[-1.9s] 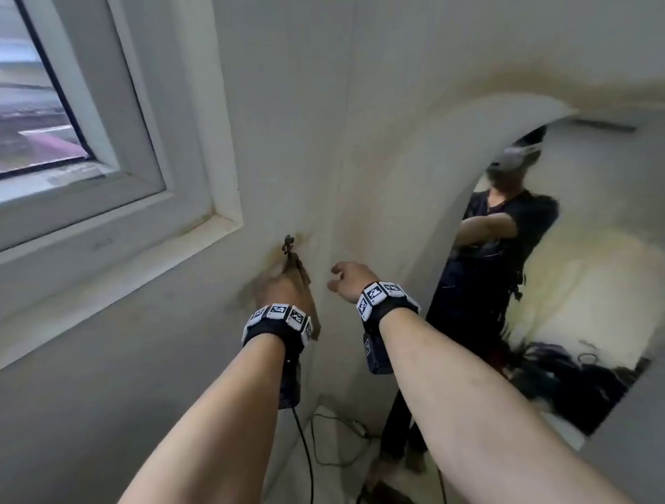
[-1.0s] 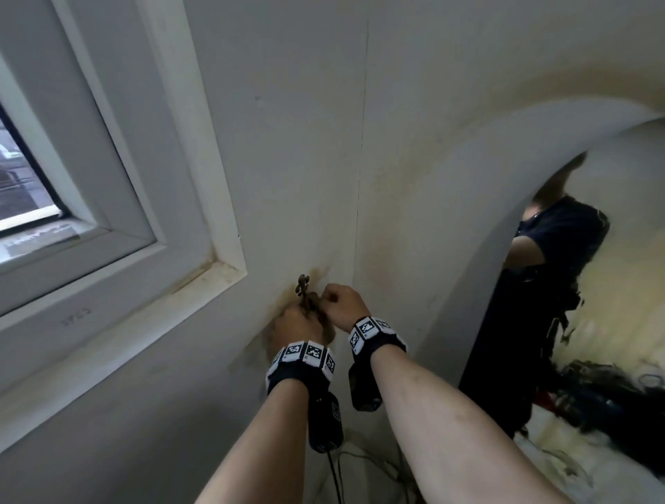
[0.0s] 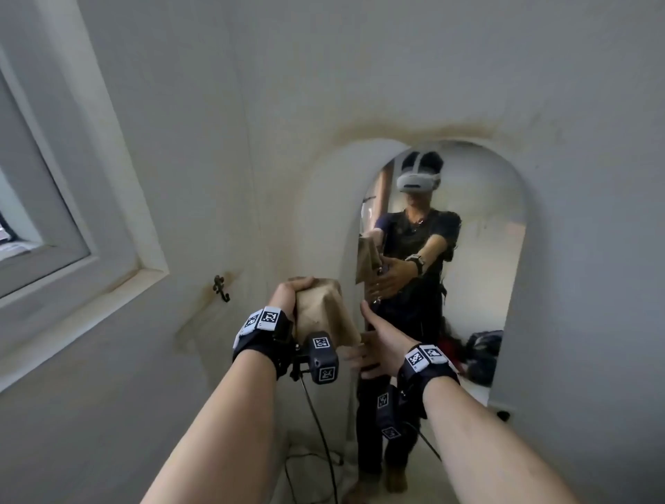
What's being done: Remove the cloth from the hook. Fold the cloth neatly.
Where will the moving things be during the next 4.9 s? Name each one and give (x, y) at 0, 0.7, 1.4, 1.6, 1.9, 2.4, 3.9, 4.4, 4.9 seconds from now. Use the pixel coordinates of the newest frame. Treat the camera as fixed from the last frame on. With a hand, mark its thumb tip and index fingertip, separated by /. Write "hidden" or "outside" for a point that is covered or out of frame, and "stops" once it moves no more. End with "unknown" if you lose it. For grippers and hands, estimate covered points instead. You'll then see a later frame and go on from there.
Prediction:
brown cloth: (325, 315) (397, 345) (443, 324) (454, 326) (470, 317) (503, 276) (554, 298) (576, 296) (553, 326)
left hand: (316, 281)/(319, 287) (376, 307)/(366, 312) (409, 278)/(394, 277) (407, 279)/(397, 256) (421, 273)/(415, 269) (445, 218)/(443, 224) (549, 286)/(553, 290) (514, 279)/(569, 286) (520, 305)/(543, 307)
right hand: (358, 300)/(344, 346) (451, 316)/(466, 298) (508, 311)/(505, 288) (519, 307)/(522, 293) (542, 284)/(546, 286) (588, 244)/(581, 242) (569, 292)/(554, 264) (617, 288)/(623, 284) (537, 321)/(512, 274)

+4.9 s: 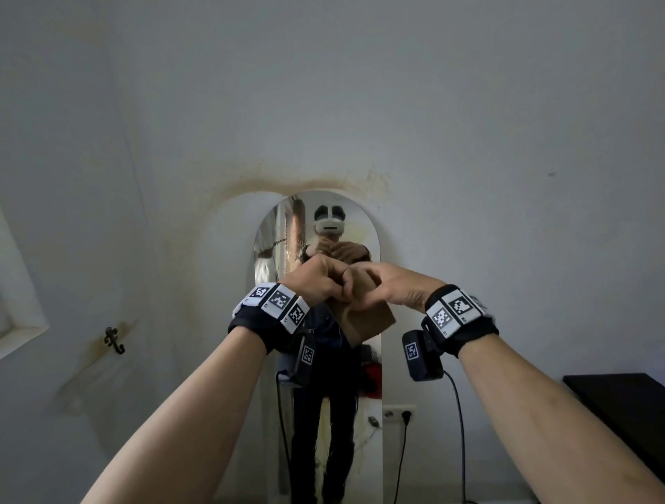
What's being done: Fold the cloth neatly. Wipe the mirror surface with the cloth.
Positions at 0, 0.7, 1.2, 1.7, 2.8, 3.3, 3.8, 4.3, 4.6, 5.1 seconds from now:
brown cloth: (363, 310) (365, 235) (340, 199) (354, 268) (373, 312) (345, 180) (334, 276) (332, 247) (320, 192) (316, 318)
left hand: (344, 300)/(350, 297) (262, 268)/(248, 245) (275, 270)/(263, 251) stops
right hand: (354, 309)/(339, 280) (368, 237)/(360, 229) (341, 210)/(335, 194) (349, 282)/(341, 259) (372, 333)/(363, 305) (350, 192)/(348, 174) (329, 295)/(319, 271) (338, 258)/(336, 236) (316, 210)/(304, 186) (312, 336)/(298, 316)

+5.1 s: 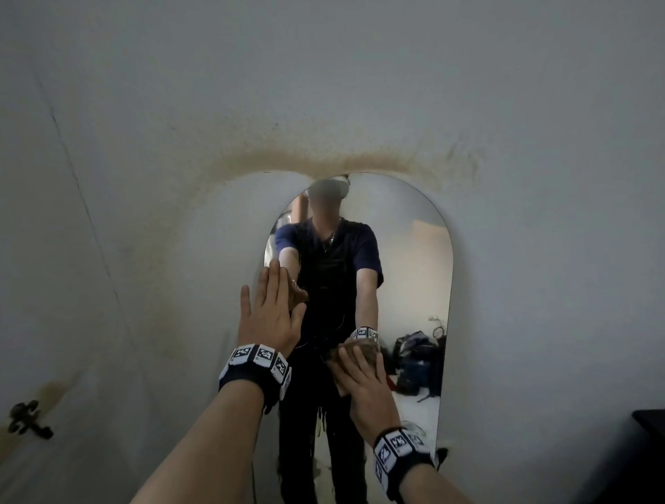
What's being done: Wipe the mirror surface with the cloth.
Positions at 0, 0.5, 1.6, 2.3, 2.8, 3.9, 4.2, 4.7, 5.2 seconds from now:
brown cloth: (354, 364) (357, 171) (328, 183) (292, 298) (290, 266) (302, 370) (299, 383) (300, 309) (298, 366)
left hand: (298, 301)/(280, 267) (298, 303)/(282, 267) (283, 306)/(272, 267) (264, 302)/(271, 269) (254, 290)/(263, 274) (268, 311)/(281, 263) (268, 313)/(280, 266) (261, 358)/(263, 321) (269, 368)/(272, 324)
right hand: (350, 392)/(328, 360) (355, 192)/(341, 154) (320, 209)/(308, 167) (309, 316)/(293, 290) (287, 297)/(266, 262) (299, 398)/(281, 369) (316, 398)/(296, 369) (292, 335)/(279, 303) (306, 370)/(293, 343)

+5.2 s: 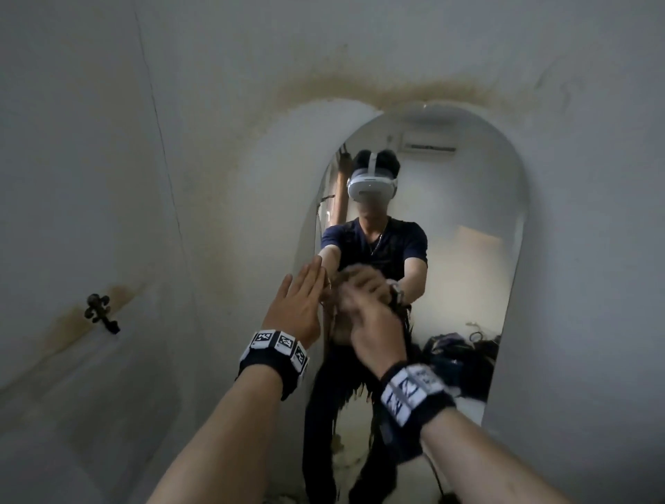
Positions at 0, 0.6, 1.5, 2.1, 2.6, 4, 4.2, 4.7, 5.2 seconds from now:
brown cloth: (345, 301) (333, 290) (399, 295) (359, 439) (418, 308) (456, 410) (452, 466) (461, 380) (439, 486)
left hand: (314, 305)/(321, 262) (304, 310)/(308, 283) (330, 365)/(322, 331) (327, 367)/(325, 337) (330, 374)/(323, 337) (331, 366)/(323, 336) (329, 367)/(323, 338) (331, 366)/(321, 337) (333, 371)/(322, 341)
right hand: (353, 306)/(342, 278) (320, 316)/(307, 288) (410, 308)/(386, 281) (357, 459)/(334, 438) (428, 320)/(412, 291) (452, 424)/(436, 400) (455, 488)/(431, 461) (464, 391)/(443, 365) (440, 502)/(424, 477)

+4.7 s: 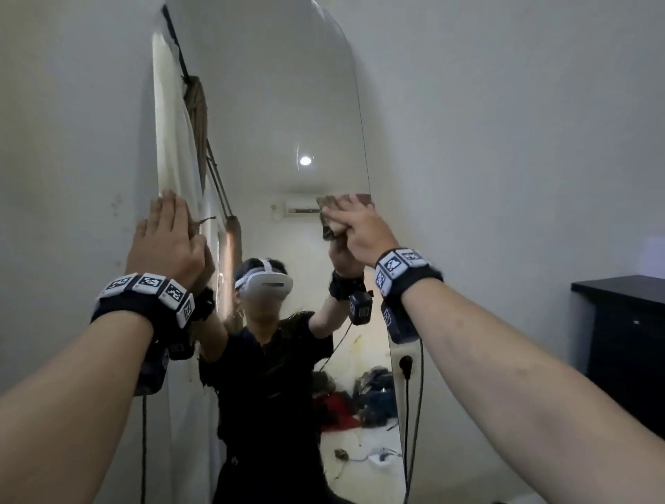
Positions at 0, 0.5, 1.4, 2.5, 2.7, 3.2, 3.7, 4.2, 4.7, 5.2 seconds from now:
brown cloth: (345, 214) (363, 369) (323, 336) (375, 428) outside (392, 394) (323, 335) outside (286, 274) outside
left hand: (195, 233)/(177, 198) (198, 234)/(178, 198) (217, 363)/(201, 321) stops
right hand: (351, 225)/(325, 205) (371, 394)/(342, 362) (329, 353)/(306, 327) (384, 451)/(362, 417) outside (405, 405)/(389, 378) (318, 356)/(304, 327) outside (285, 298)/(264, 271) outside

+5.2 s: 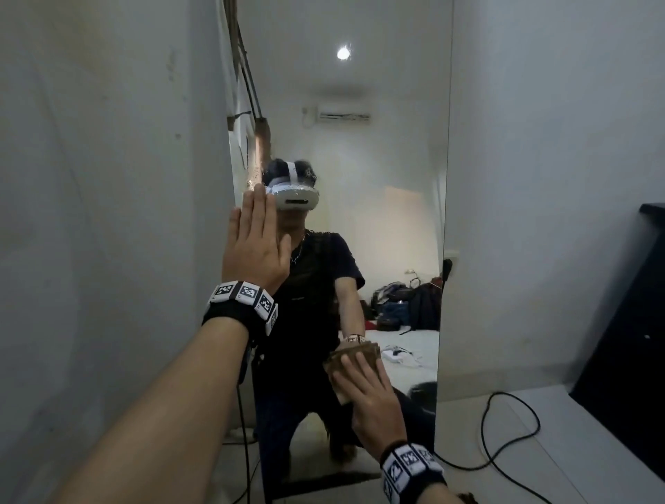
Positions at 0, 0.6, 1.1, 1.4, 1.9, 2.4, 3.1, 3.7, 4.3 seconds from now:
brown cloth: (353, 368) (322, 152) (331, 385) (330, 230) (294, 237) (303, 240) (274, 257) (263, 205) (280, 377)
left hand: (284, 235)/(267, 195) (263, 236)/(254, 198) (268, 240)/(254, 198) (262, 240)/(249, 200) (253, 246)/(246, 210) (256, 254)/(246, 214) (244, 307)/(242, 272) (237, 312)/(243, 274) (240, 311)/(242, 272)
right hand: (355, 399)/(331, 371) (316, 176)/(296, 144) (324, 427)/(305, 395) (350, 241)/(338, 213) (298, 261)/(275, 236) (323, 251)/(307, 220) (284, 284)/(256, 262) (285, 217)/(267, 189) (279, 411)/(258, 389)

